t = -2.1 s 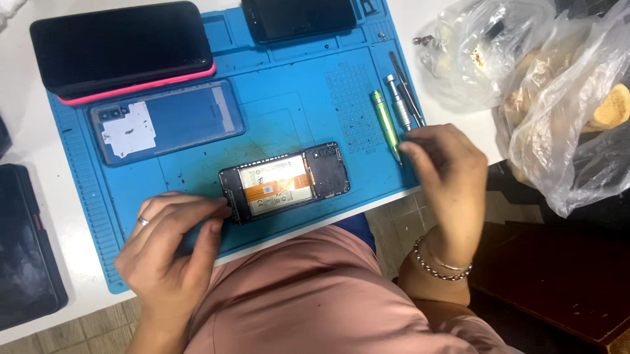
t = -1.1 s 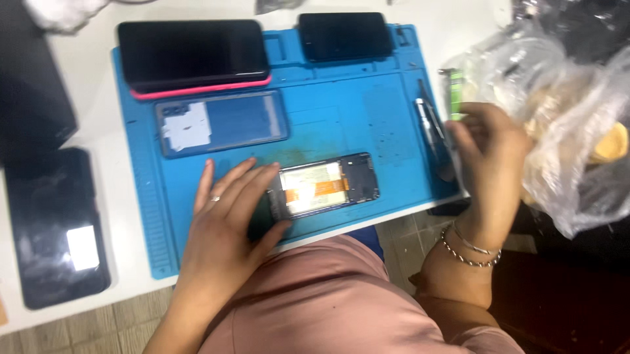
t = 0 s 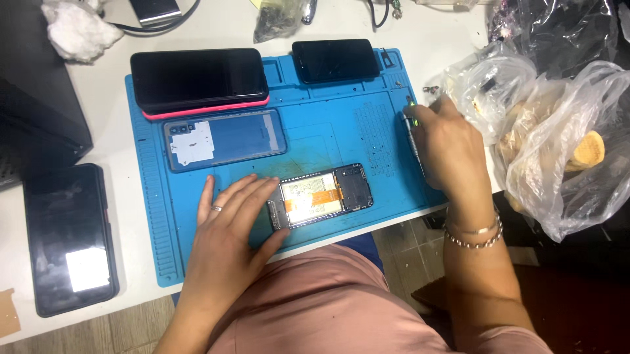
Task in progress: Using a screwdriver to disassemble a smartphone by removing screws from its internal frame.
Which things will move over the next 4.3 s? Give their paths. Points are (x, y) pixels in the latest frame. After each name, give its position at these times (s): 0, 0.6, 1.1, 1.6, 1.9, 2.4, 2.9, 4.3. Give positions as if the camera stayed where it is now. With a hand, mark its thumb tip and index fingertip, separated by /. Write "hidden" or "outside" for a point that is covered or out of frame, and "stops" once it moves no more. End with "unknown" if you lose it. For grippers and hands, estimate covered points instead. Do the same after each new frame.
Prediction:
green screwdriver: (412, 112) (410, 136) stops
silver precision screwdriver: (412, 143) (390, 140) (291, 167) (283, 146) (279, 149) (270, 162) (270, 155) (266, 155)
left hand: (286, 231)/(278, 183) (290, 227)/(276, 185) (272, 199)/(271, 188) (287, 231)/(279, 216) stops
right hand: (422, 127)/(408, 107) (413, 116)/(417, 115) (283, 189)/(305, 137) (267, 167)/(290, 103) (261, 170)/(282, 119) (268, 175)/(269, 134) (271, 167)/(265, 126) (264, 168)/(261, 129)

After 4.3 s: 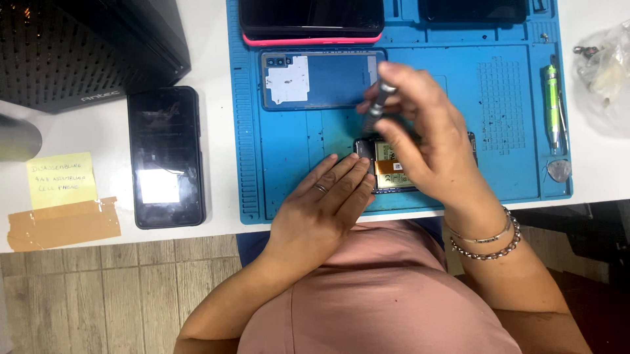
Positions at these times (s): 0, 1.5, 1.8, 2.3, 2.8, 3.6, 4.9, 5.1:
right hand: (373, 121)/(388, 72) (366, 128)/(394, 67) (374, 126)/(396, 72) (373, 126)/(389, 70) (404, 119)/(390, 69) (403, 114)/(391, 78) (383, 122)/(400, 68) (381, 123)/(400, 71)

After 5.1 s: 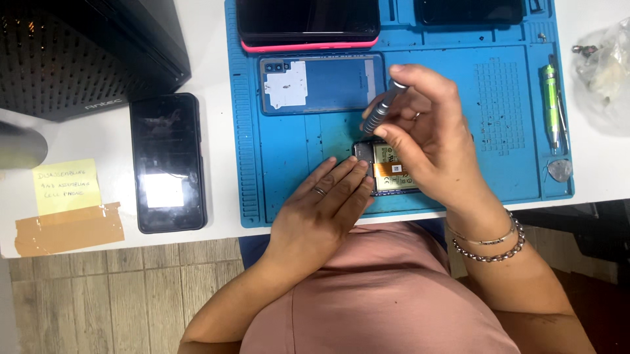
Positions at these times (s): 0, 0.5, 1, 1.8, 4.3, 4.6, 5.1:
left hand: (373, 199)/(371, 179) (372, 200)/(370, 179) (373, 200)/(370, 180) (372, 199)/(371, 180) (453, 175)/(440, 129) (384, 204)/(380, 188) (370, 198)/(376, 186)
right hand: (377, 126)/(393, 75) (377, 126)/(393, 78) (377, 126)/(395, 77) (387, 124)/(380, 82) (385, 127)/(382, 78) (378, 129)/(382, 77) (383, 129)/(381, 82)

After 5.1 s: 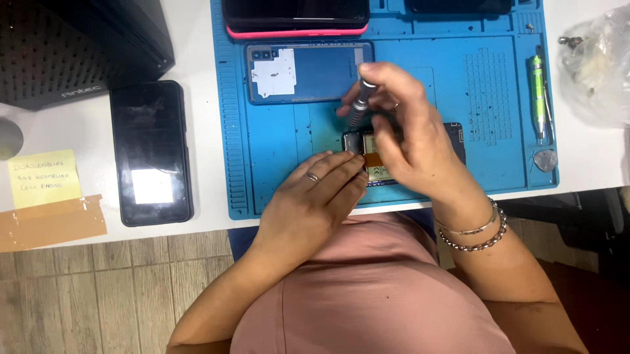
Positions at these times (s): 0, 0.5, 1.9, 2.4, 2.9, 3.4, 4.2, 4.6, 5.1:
silver precision screwdriver: (359, 105) (363, 104) (384, 94) (383, 95) (379, 104) (384, 96) (384, 94) (385, 98) (386, 92)
right hand: (371, 117)/(368, 69) (362, 120)/(373, 70) (371, 111)/(405, 56) (371, 113)/(402, 56) (385, 116)/(392, 71) (367, 121)/(397, 61) (373, 117)/(402, 60) (387, 112)/(402, 60) (374, 119)/(405, 54)

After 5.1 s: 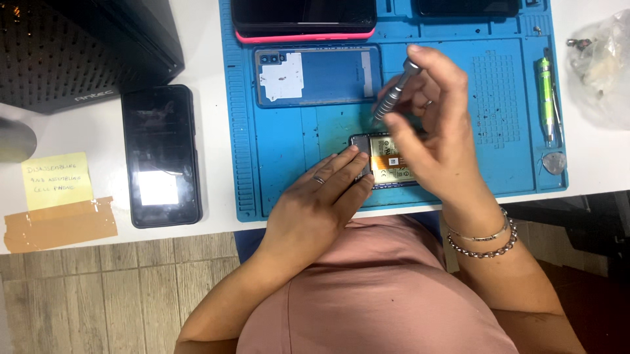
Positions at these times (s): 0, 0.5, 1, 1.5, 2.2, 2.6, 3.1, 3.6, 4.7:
silver precision screwdriver: (393, 94) (390, 97) (385, 103) (480, 105) (505, 121) (502, 120) (502, 117) (500, 118) (492, 114)
left hand: (360, 190)/(370, 178) (359, 189)/(370, 178) (361, 187)/(371, 176) (351, 141)/(363, 145) (360, 131)/(364, 143) (335, 113)/(337, 117) (334, 118)/(336, 115) (355, 140)/(353, 153) (345, 145)/(340, 132)
right hand: (381, 121)/(413, 58) (381, 121)/(410, 59) (372, 125)/(406, 61) (446, 115)/(538, 70) (476, 135)/(566, 92) (472, 131)/(568, 88) (471, 127)/(570, 91) (469, 128)/(567, 89) (461, 125)/(558, 84)

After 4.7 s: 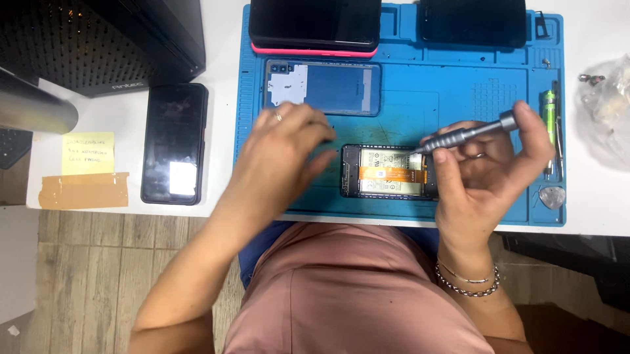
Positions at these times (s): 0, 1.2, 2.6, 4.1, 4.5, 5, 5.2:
silver precision screwdriver: (465, 135) (355, 146) (356, 136) (357, 139) (364, 134) (379, 135) (408, 138)
left hand: (332, 151)/(329, 139) (349, 198)/(342, 149) (350, 199)/(344, 146) (351, 198)/(347, 145) (351, 198)/(348, 142) (339, 174)/(343, 158) (328, 162)/(342, 160)
right hand: (439, 143)/(522, 112) (350, 163)/(373, 123) (355, 153)/(370, 109) (353, 159)/(370, 117) (355, 155)/(380, 111) (367, 152)/(404, 111) (389, 150)/(439, 119)

